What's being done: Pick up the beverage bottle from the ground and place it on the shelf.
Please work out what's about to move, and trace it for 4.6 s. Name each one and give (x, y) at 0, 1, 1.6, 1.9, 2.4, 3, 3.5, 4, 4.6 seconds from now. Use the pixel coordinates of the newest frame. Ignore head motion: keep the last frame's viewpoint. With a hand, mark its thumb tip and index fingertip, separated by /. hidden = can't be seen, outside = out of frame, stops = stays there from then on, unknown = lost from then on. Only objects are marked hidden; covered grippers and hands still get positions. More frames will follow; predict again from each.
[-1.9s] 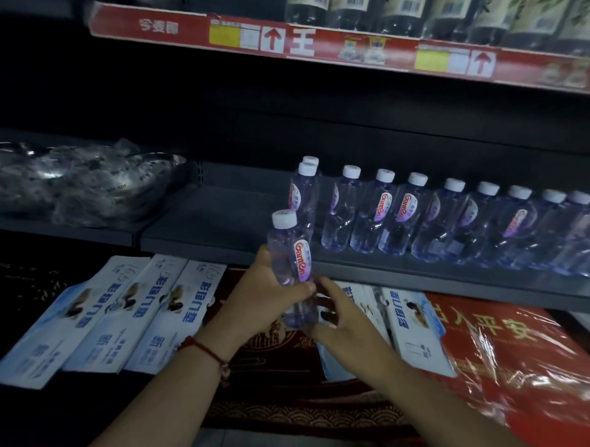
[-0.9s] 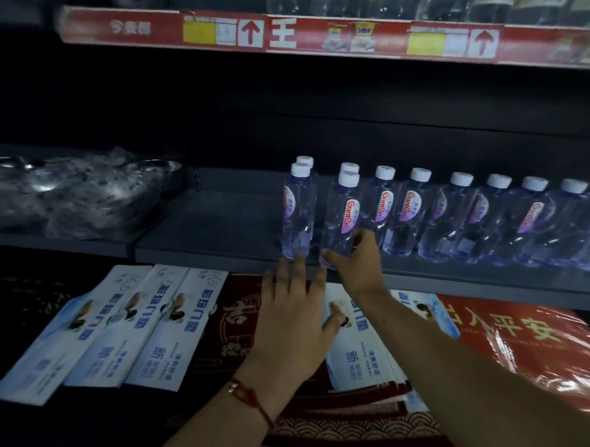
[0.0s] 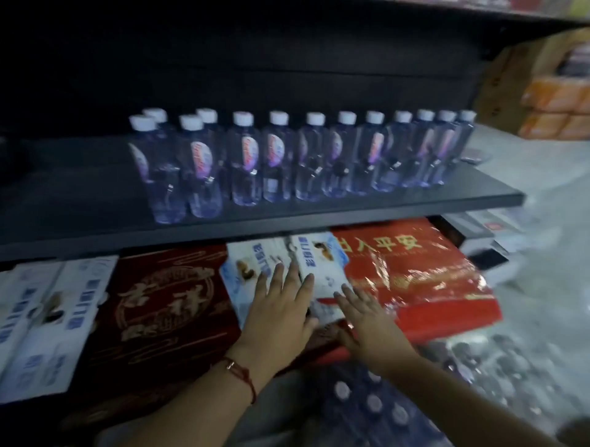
purple Ganten water bottle: hidden (405, 426) (450, 383) (448, 333) (384, 288) (364, 292) (282, 224) (246, 172) (242, 168)
purple Ganten water bottle: hidden (376, 417) (415, 361) (397, 359) (350, 335) (307, 276) (210, 243) (193, 223) (203, 229)
left hand: (318, 314)/(310, 269) (358, 438)/(368, 426) (422, 322)/(413, 323) (456, 320)/(424, 275) (382, 256)/(361, 236) (338, 276)/(312, 260) (239, 254)/(217, 236) (220, 233)/(200, 213) (227, 235)/(211, 219)
right hand: (334, 323)/(335, 285) outside/(405, 434) (459, 341)/(444, 330) (456, 275)/(438, 266) (367, 328)/(357, 299) (354, 326)/(326, 301) (259, 253)/(272, 242) (231, 192)/(241, 176) (241, 223)/(246, 191)

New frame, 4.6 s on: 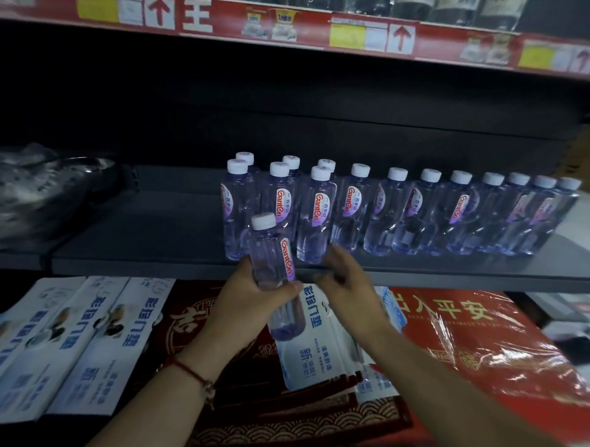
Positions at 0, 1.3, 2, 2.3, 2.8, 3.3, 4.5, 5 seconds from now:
purple Ganten water bottle: (277, 277) (362, 221) (359, 211) stops
purple Ganten water bottle: outside outside outside outside outside outside (530, 417) (515, 405)
purple Ganten water bottle: outside outside outside outside outside outside (438, 435) (411, 368)
left hand: (299, 286)/(283, 266) (371, 323)/(351, 269) (390, 350)/(377, 297) outside/(464, 391) outside outside (518, 401)/(504, 403) (434, 272)/(429, 279)
right hand: (312, 274)/(319, 240) (343, 242)/(362, 231) (389, 305)/(395, 270) outside/(493, 409) outside outside (526, 347)/(500, 323) (495, 434)/(447, 399)

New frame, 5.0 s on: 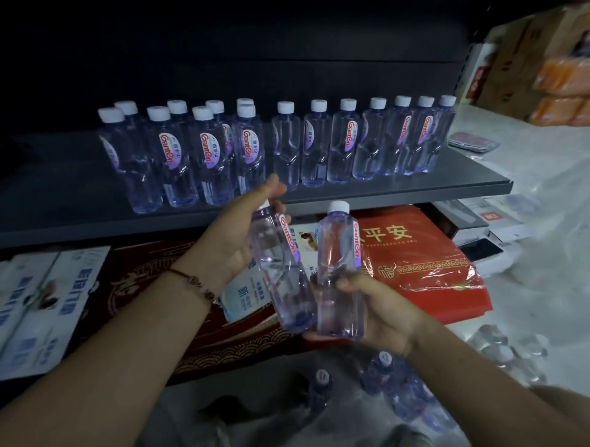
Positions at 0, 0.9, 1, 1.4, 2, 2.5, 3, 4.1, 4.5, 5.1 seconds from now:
purple Ganten water bottle: (339, 272) (314, 219) (310, 195) (296, 159) (285, 152) stops
purple Ganten water bottle: (281, 267) (240, 207) (228, 198) (219, 184) (245, 187) (306, 211) (345, 225) (317, 153) (314, 148) (314, 148)
left hand: (277, 181)/(290, 192) (265, 212)/(240, 194) (252, 203)/(232, 186) (245, 194)/(225, 173) (266, 195)/(251, 176) (327, 220)/(312, 197) (357, 224)/(352, 203) (308, 239)/(299, 195) (332, 264)/(329, 221) (397, 374)/(409, 345)
right hand: (324, 295)/(307, 284) (290, 238)/(297, 227) (288, 212)/(295, 209) (273, 176)/(287, 165) (273, 177)/(280, 157) (300, 242)/(301, 226) (337, 259)/(338, 238) (303, 176)/(316, 165) (340, 218)/(356, 190) (420, 396)/(432, 371)

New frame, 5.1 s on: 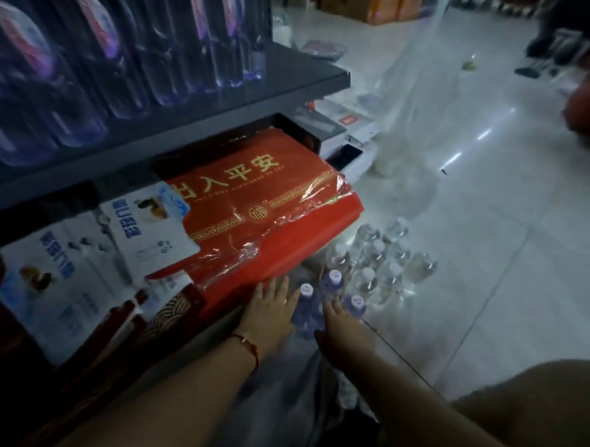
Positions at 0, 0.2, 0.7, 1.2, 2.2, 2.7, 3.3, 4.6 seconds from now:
purple Ganten water bottle: (320, 320) (320, 320) (313, 308) (289, 235) (120, 202) (193, 199) (91, 68) (98, 46)
purple Ganten water bottle: (255, 324) (266, 321) (289, 314) (220, 330) outside (4, 208) outside (23, 138)
left hand: (291, 317)/(296, 282) (280, 322)/(288, 294) (291, 311)/(277, 306) (235, 162)/(220, 193) outside (96, 126)/(106, 156) (20, 140)/outside (125, 157)/(104, 142)
right hand: (317, 326)/(324, 295) (316, 328)/(317, 296) (314, 289)/(318, 280) (274, 158)/(273, 152) (51, 128)/(105, 224) (176, 158)/(145, 202) (63, 81)/(99, 90) (110, 212)/(107, 191)

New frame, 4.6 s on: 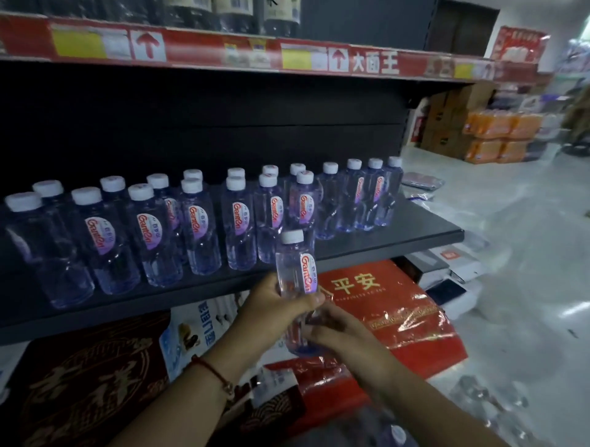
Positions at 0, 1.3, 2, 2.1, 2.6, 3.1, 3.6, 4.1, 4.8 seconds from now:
purple Ganten water bottle: (300, 293) (333, 215) stops
purple Ganten water bottle: outside outside outside outside outside outside (462, 396) (376, 319) (403, 318)
purple Ganten water bottle: outside outside outside outside outside (429, 446) (415, 412) (360, 392) (353, 312)
left hand: (323, 299)/(309, 283) (332, 308)/(320, 262) (411, 425)/(413, 381) (412, 441)/(416, 402) (400, 446)/(401, 439) (437, 423)/(425, 415) (453, 366)/(433, 357) (375, 311)/(370, 311) (385, 290)/(348, 272)
right hand: (304, 333)/(299, 314) (322, 233)/(338, 221) (446, 440)/(453, 407) outside/(464, 434) outside (452, 434)/(461, 429) (451, 330)/(443, 332) (369, 379)/(366, 343) (392, 363)/(363, 338)

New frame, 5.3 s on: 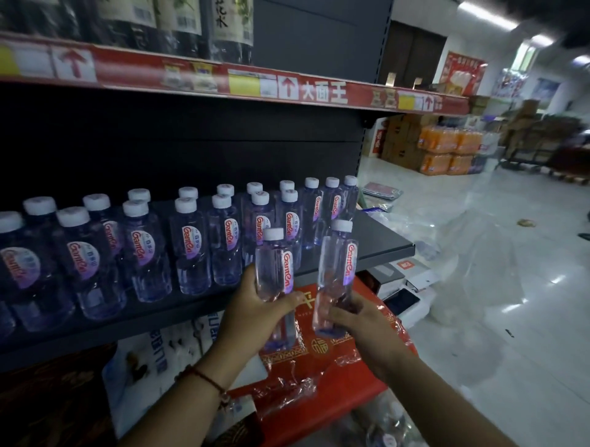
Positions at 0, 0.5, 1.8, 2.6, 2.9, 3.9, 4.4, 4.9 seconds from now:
purple Ganten water bottle: (336, 278) (321, 229) (318, 224) (318, 224) (318, 224) (318, 224) hidden hidden
purple Ganten water bottle: (276, 289) (268, 267) (321, 319) (354, 232) (341, 222) (341, 221) hidden hidden
left hand: (303, 295)/(281, 267) (299, 272)/(278, 247) (343, 324)/(322, 295) (328, 313)/(322, 270) (327, 318)/(321, 275) outside/(338, 442) outside outside
right hand: (321, 312)/(321, 302) (310, 257)/(317, 246) (310, 354)/(313, 334) (340, 257)/(350, 245) (329, 244)/(340, 234) outside/(387, 430) outside/(385, 438) outside

